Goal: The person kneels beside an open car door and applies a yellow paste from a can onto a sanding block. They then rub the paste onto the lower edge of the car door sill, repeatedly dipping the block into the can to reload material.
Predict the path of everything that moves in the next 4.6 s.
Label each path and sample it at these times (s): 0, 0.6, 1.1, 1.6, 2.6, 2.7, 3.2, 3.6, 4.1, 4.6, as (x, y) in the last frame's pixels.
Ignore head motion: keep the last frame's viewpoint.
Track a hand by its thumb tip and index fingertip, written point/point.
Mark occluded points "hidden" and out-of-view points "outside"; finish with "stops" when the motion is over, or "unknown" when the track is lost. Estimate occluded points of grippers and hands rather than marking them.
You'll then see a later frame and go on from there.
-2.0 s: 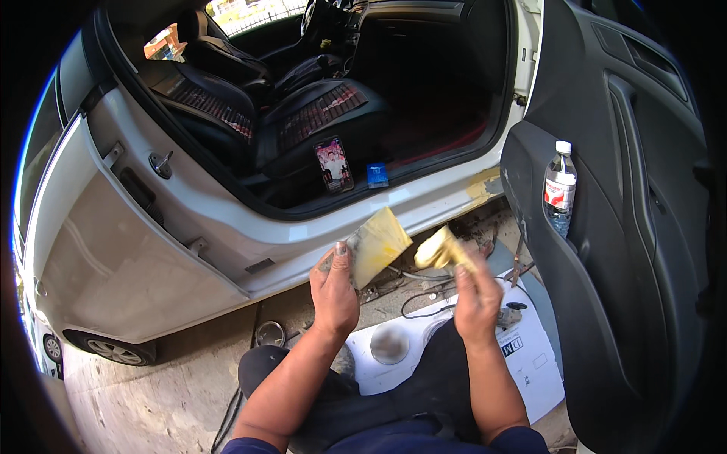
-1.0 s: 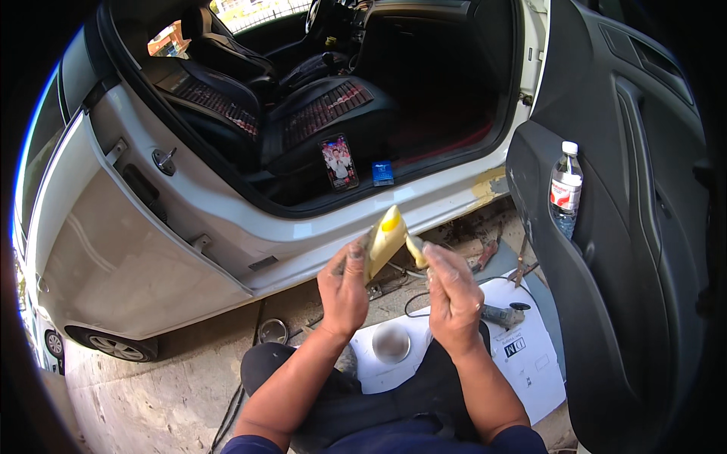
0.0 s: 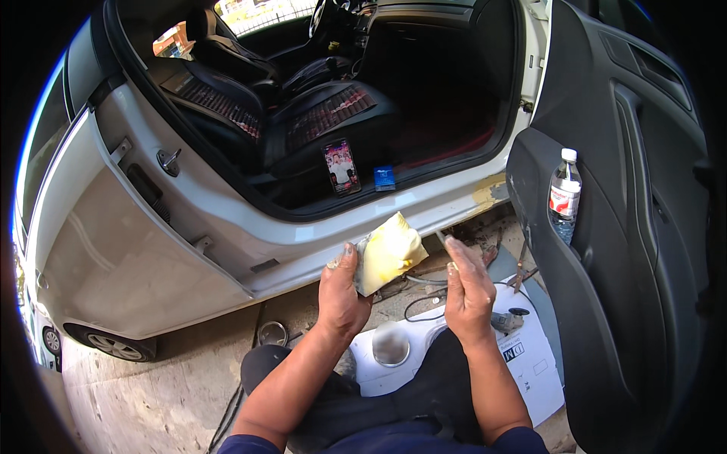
wide metal scraper with yellow filler: (389, 252) (399, 253) (390, 252) (394, 257) (396, 257) (402, 261) (392, 258) (385, 247) (386, 249) (394, 260)
rectangular metal putty spreader: (445, 245) (432, 246) (466, 241) (446, 246) (467, 237) (465, 234) (437, 248) (420, 260) (435, 269) (443, 252)
left hand: (348, 245)/(368, 240) (379, 262)/(384, 249) (351, 246)/(369, 247) (352, 247)/(373, 243) (357, 249)/(372, 246) (360, 250)/(374, 247) (355, 249)/(375, 244) (359, 251)/(373, 246) (357, 251)/(375, 247) (354, 250)/(370, 244)
right hand: (445, 266)/(440, 242) (438, 265)/(437, 241) (473, 262)/(475, 230) (441, 272)/(437, 250) (484, 257)/(481, 227) (477, 257)/(475, 227) (435, 278)/(426, 257) (432, 281)/(429, 260) (450, 286)/(446, 266) (451, 278)/(447, 256)

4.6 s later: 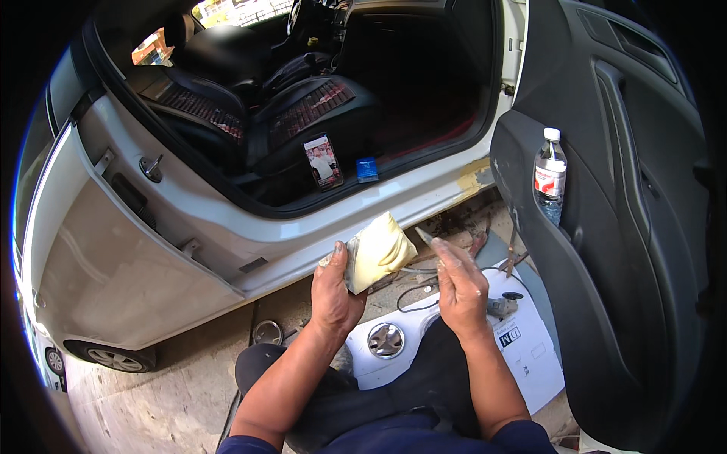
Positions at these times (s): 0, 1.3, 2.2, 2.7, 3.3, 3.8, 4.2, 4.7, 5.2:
wide metal scraper with yellow filler: (379, 251) (387, 258) (381, 241) (380, 238) (368, 244) (357, 231) (369, 232) (375, 248) (368, 235)
rectangular metal putty spreader: (428, 239) (442, 231) (426, 247) (376, 274) (411, 248) (377, 273) (371, 277) (413, 234) (388, 261)
left hand: (338, 243)/(355, 236) (349, 245)/(366, 241) (353, 248)/(364, 239) (362, 247)/(368, 233) (328, 235)/(350, 228) (322, 233)/(345, 229) (345, 242)/(354, 231) (336, 239)/(355, 234) (330, 238)/(351, 234)
right hand: (438, 266)/(433, 244) (454, 254)/(453, 222) (442, 253)/(435, 234) (398, 288)/(386, 272) (413, 262)/(410, 234) (395, 288)/(378, 272) (388, 296)/(374, 278) (421, 257)/(422, 224) (392, 290)/(372, 272)

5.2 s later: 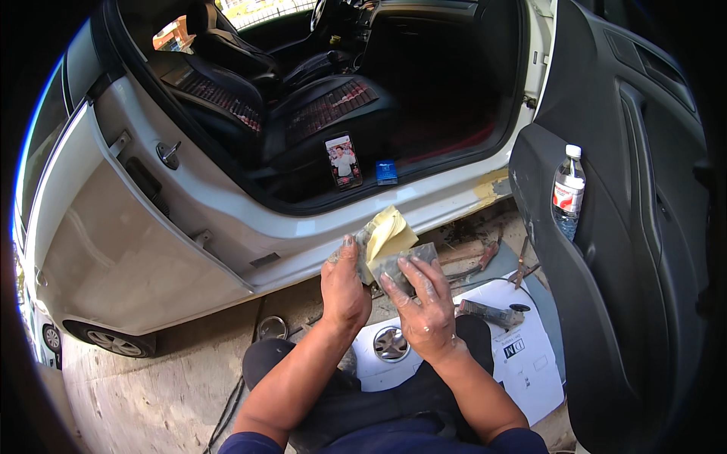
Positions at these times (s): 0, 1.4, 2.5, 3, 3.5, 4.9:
wide metal scraper with yellow filler: (385, 237) (396, 248) (402, 255) (392, 240) (409, 248) (382, 235)
rectangular metal putty spreader: (404, 264) (443, 237) (461, 223) (420, 249) (445, 241) (404, 266)
left hand: (348, 238)/(368, 235) (351, 237)/(376, 233) (357, 242)/(376, 240) (355, 240)/(377, 237) (389, 260)/(396, 245) (344, 237)/(367, 233)
right hand: (406, 294)/(388, 274) (444, 265)/(439, 242) (470, 250)/(465, 228) (419, 281)/(403, 261) (460, 248)/(451, 231) (408, 291)/(388, 275)

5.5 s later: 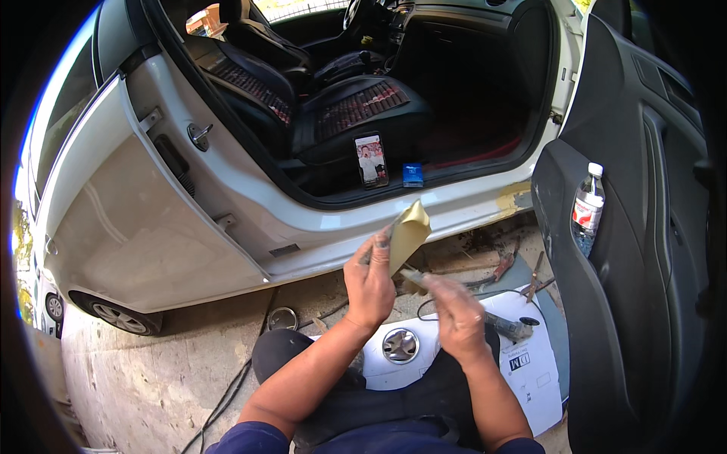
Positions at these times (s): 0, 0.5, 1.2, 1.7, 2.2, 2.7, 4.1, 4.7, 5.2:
wide metal scraper with yellow filler: (407, 235) (412, 248) (422, 244) (421, 241) (415, 249) (408, 248) (245, 227) (272, 236) (254, 247)
rectangular metal putty spreader: (415, 278) (451, 261) (466, 256) (415, 277) (492, 223) (451, 243) (350, 305) (303, 293) (298, 282)
left hand: (383, 237)/(394, 228) (374, 234)/(397, 231) (394, 247)/(405, 237) (406, 246)/(410, 235) (369, 236)/(392, 231) (366, 234)/(391, 230) (198, 243)/(220, 222) (244, 237)/(264, 226) (229, 247)/(248, 237)
right hand: (440, 294)/(433, 274) (457, 273)/(457, 249) (481, 262)/(472, 247) (428, 288)/(426, 269) (515, 248)/(516, 214) (460, 268)/(454, 245) (363, 298)/(358, 294) (315, 291)/(313, 289) (304, 276)/(303, 276)

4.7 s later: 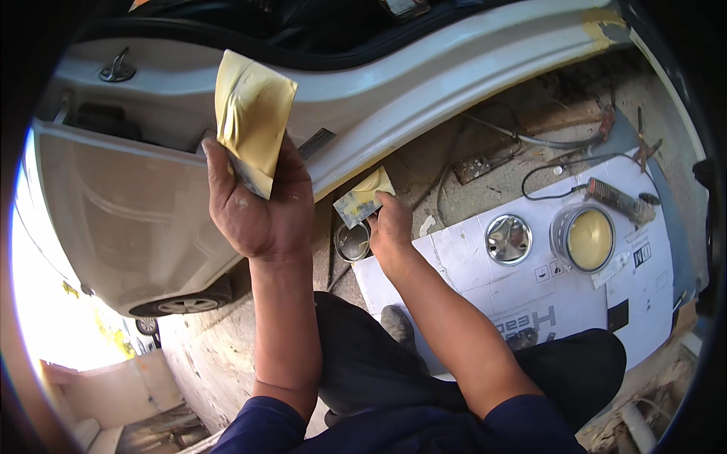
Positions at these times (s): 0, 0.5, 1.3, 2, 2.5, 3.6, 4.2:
wide metal scraper with yellow filler: (252, 120) (233, 153) (243, 149) (243, 143) (219, 149) (201, 168) (200, 170)
rectangular metal putty spreader: (363, 197) (351, 184) (375, 165) (381, 176) (389, 184) (350, 209) (345, 178)
left hand: (204, 146)/(228, 112) (194, 174)/(214, 143) (193, 173)/(212, 140) (186, 175)/(208, 140) (173, 181)/(189, 149) (161, 197)/(168, 168) (163, 197)/(168, 172)
right hand: (379, 189)/(376, 187) (356, 174)/(357, 175) (379, 157)/(380, 168) (392, 168)/(388, 161) (400, 178)/(400, 170) (361, 207)/(358, 202) (357, 169)/(354, 168)

